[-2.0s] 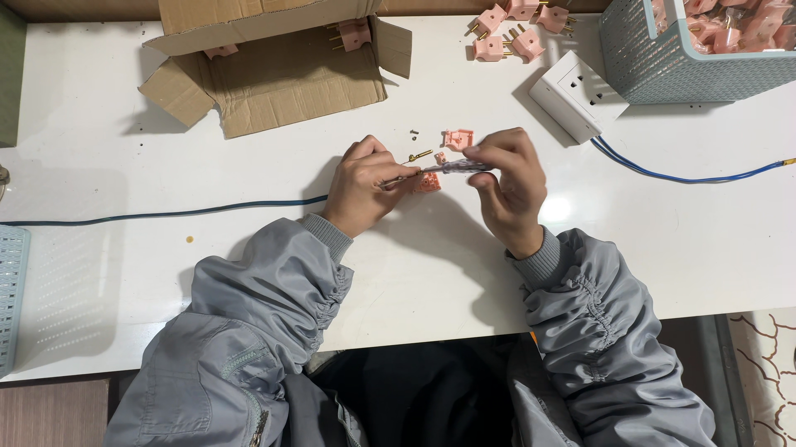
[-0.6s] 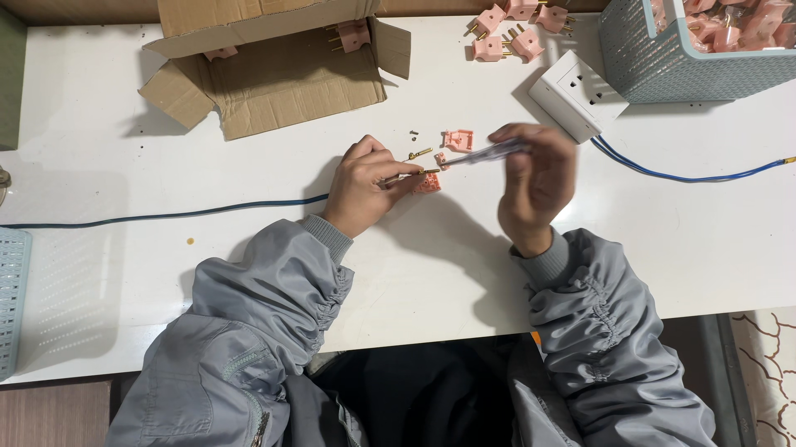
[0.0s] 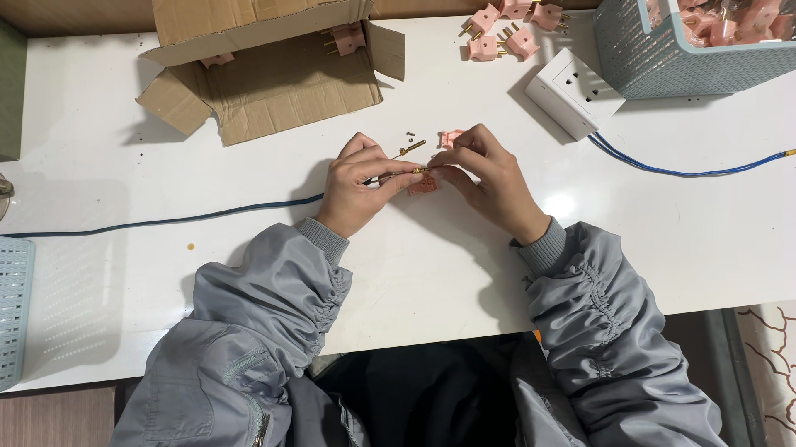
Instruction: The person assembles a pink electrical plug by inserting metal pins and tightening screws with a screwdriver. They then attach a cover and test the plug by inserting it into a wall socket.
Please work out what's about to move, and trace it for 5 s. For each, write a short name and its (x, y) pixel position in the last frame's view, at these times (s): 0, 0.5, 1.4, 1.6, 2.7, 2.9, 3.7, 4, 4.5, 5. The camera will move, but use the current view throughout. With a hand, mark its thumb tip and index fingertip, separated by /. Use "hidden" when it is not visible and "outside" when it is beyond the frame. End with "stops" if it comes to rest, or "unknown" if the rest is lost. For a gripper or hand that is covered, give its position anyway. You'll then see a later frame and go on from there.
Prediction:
clear-handled screwdriver: hidden hidden hidden (485, 161) (481, 127) stops
dark blue cable: (211, 215) (213, 214) (211, 214) (211, 214) (213, 211) (213, 211) (214, 214) (214, 214) (224, 205) (264, 185)
brass plug pin: (423, 170) (423, 174) (427, 165) (427, 161) (431, 185) stops
brass plug pin: (413, 148) (414, 152) (420, 148) (421, 147) (421, 165) (425, 169) (430, 170) (429, 170) (431, 173) (428, 167)
left hand: (417, 175)/(417, 166) (416, 178)/(417, 170) (418, 172)/(415, 164) (416, 170)/(412, 163) (418, 186)/(416, 185) (420, 188)/(417, 187) (418, 192)/(421, 185) (419, 193)/(421, 192) (418, 188)/(417, 194) (410, 179)/(418, 181)
right hand: (436, 164)/(431, 160) (435, 166)/(435, 165) (439, 161)/(437, 156) (494, 125)/(481, 109) (441, 184)/(438, 178) (438, 186)/(435, 180) (443, 188)/(439, 184) (447, 188)/(442, 186) (448, 190)/(443, 188) (450, 195)/(438, 185)

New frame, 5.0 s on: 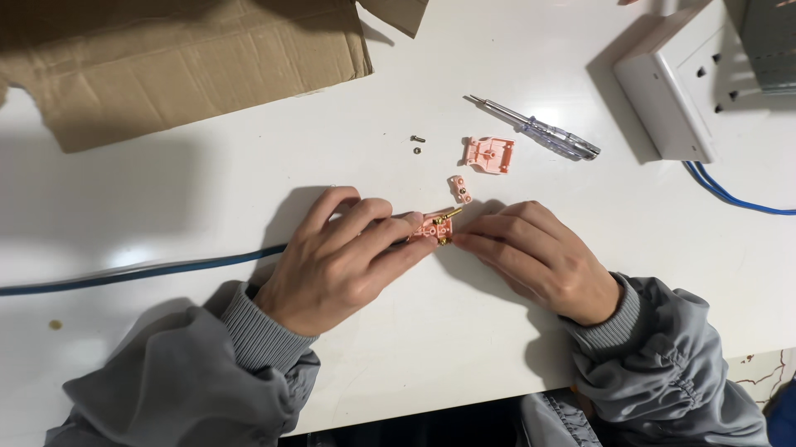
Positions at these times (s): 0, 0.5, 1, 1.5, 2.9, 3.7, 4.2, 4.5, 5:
dark blue cable: (137, 277) (168, 257) (148, 275) (79, 347) (121, 308) (109, 307) (113, 298) (105, 304) (71, 312)
pink plug base: (433, 228) (439, 231) (440, 235) (442, 261) (445, 252) (443, 253) (443, 248) (437, 252) (433, 245)
brass plug pin: (446, 240) (453, 243) (457, 247) (475, 268) (466, 266) (464, 264) (464, 261) (454, 264) hidden
brass plug pin: (449, 215) (457, 217) (460, 224) (460, 241) (457, 239) (455, 236) (453, 234) hidden hidden
left hand: (416, 228)/(429, 236) (428, 234)/(429, 238) (432, 239)/(436, 242) (446, 263)/(449, 249) (433, 254)/(446, 247) (432, 254)/(443, 243) (430, 258)/(441, 248) (435, 258)/(442, 242) (429, 258)/(436, 228)
right hand: (475, 251)/(459, 233) (480, 249)/(466, 237) (482, 258)/(471, 244) (475, 239)/(469, 229) (489, 248)/(477, 238) (482, 248)/(464, 233) (475, 247)/(462, 232) (464, 262)/(460, 237) (444, 254)/(445, 237)

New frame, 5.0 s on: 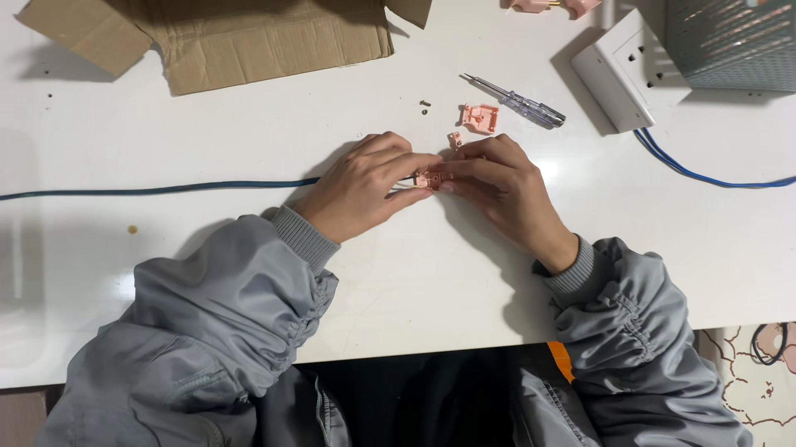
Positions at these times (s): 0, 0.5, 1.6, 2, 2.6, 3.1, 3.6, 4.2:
small pink clamp piece: (455, 140) (455, 140) (455, 140) (455, 140) (451, 174) (448, 169) (433, 179) (469, 162)
left hand: (428, 191)/(432, 162) (414, 180)/(411, 180) (405, 181)/(406, 178) stops
right hand: (439, 184)/(439, 168) (439, 184)/(435, 166) (489, 136)/(483, 119) (461, 153)/(457, 124) (452, 188)/(460, 160) (453, 175)/(460, 160) (444, 185)/(441, 175) (473, 166)/(476, 154)

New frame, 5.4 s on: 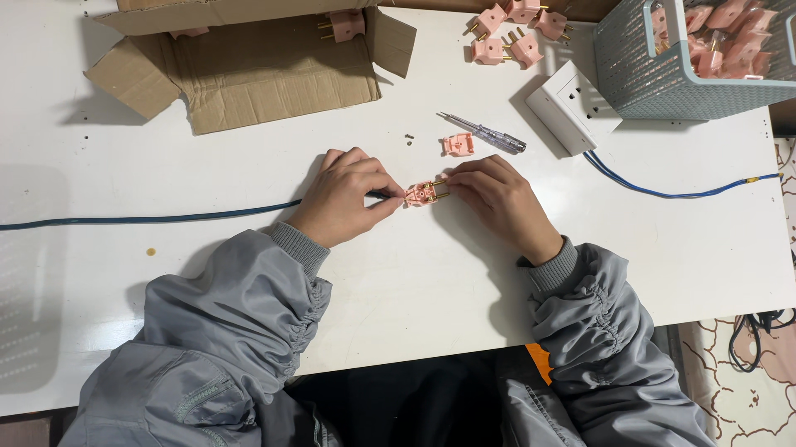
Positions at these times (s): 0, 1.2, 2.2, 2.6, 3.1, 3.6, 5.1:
small pink clamp piece: (445, 178) (458, 195) stops
right hand: (452, 185)/(449, 182) (466, 210)/(463, 207) (467, 190)/(471, 190) (462, 191)/(467, 191) (462, 196)/(464, 186) (474, 193)/(471, 185) (455, 204)/(455, 182)

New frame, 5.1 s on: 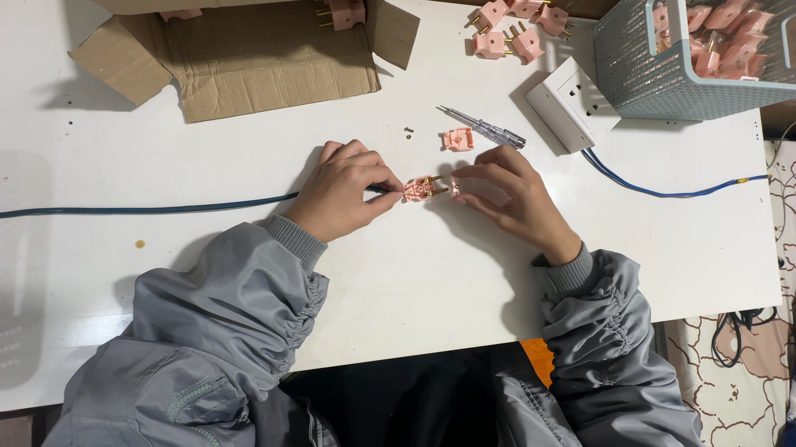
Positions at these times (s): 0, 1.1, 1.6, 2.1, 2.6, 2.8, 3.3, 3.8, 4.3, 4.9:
clear-handled screwdriver: (483, 127) (483, 127) (483, 127) (483, 127) (483, 127) (483, 127) (483, 127) (483, 127) (483, 127) (523, 116)
dark blue cable: (165, 210) (166, 209) (167, 210) (167, 206) (173, 201) (177, 200) (178, 197) (179, 197) stops
small pink clamp piece: (454, 187) (428, 188) stops
left hand: (397, 196)/(394, 194) (396, 191)/(395, 191) (398, 189)/(399, 191) (405, 193)/(400, 187) (424, 202)/(419, 186) (423, 204)/(422, 184) (422, 201)/(424, 183) (423, 202)/(425, 183) (422, 203)/(421, 185) (429, 198)/(428, 187)
right hand: (455, 200)/(455, 177) (432, 201)/(430, 178) (431, 199)/(431, 177) (432, 200)/(431, 179) (433, 200)/(430, 187) (441, 188)/(434, 181) (439, 200)/(430, 195) (444, 200)/(434, 194) (459, 190)/(454, 179) (532, 122)/(547, 113)

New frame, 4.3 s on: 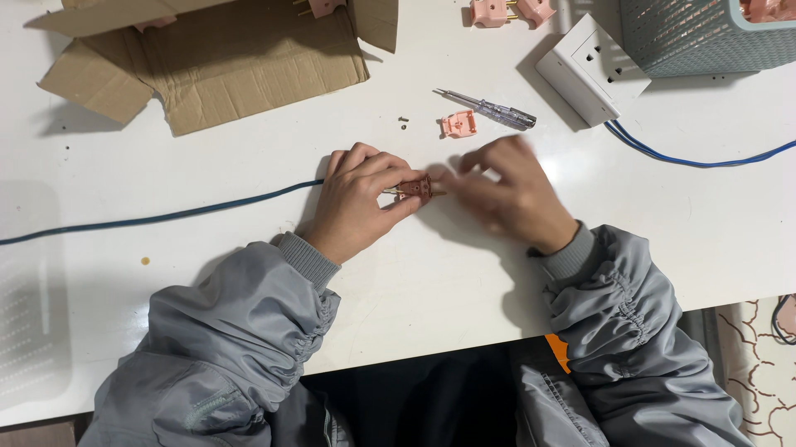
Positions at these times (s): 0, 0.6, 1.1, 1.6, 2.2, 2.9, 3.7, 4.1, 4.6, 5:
clear-handled screwdriver: (486, 108) (528, 93) (487, 171) (481, 179) (469, 185) (460, 184) (463, 184) (458, 187) (449, 196) (448, 188)
dark blue cable: (170, 216) (173, 214) (174, 214) (180, 214) (182, 218) (191, 214) (183, 213) stops
right hand: (460, 182)/(455, 171) (539, 99)/(557, 87) (505, 175)/(500, 151) (497, 187)/(486, 163) (475, 189)/(472, 138) (470, 176)/(453, 151) (474, 173)/(448, 159) (472, 174)/(444, 165) (450, 187)/(431, 181) (448, 193)/(440, 177)

